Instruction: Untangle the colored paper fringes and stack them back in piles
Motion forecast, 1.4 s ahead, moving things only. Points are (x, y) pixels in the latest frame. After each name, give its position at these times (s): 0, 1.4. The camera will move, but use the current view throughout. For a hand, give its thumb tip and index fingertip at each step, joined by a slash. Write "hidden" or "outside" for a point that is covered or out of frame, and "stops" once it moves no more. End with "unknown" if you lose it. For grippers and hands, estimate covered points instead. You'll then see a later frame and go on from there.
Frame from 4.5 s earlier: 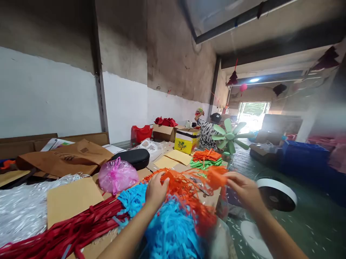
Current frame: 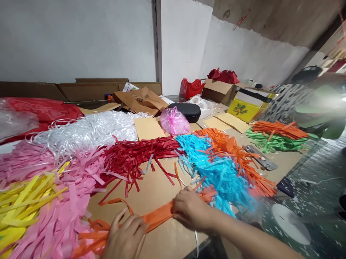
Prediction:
left hand: (140, 227)/(148, 227) (141, 220)/(146, 220)
right hand: (172, 221)/(173, 214) (167, 208)/(168, 208)

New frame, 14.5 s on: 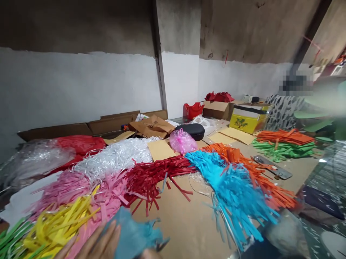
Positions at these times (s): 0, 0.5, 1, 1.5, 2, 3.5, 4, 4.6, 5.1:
blue paper fringe sheet: hidden hidden (176, 238) (176, 238) (176, 234) (176, 226) stops

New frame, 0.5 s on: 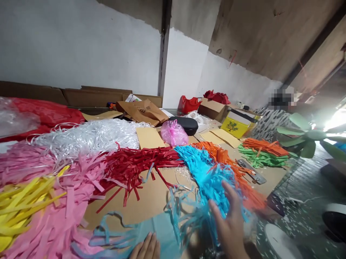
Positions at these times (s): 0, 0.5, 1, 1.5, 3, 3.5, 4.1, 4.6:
blue paper fringe sheet: hidden (153, 230) (153, 230) (154, 227) (155, 219) stops
right hand: (201, 206)/(207, 188) (169, 222)/(173, 228) (165, 216)/(166, 218) (167, 223)/(166, 224) (166, 214)/(168, 216) (163, 214)/(166, 215) (167, 213)/(166, 210) (159, 215)/(158, 210)

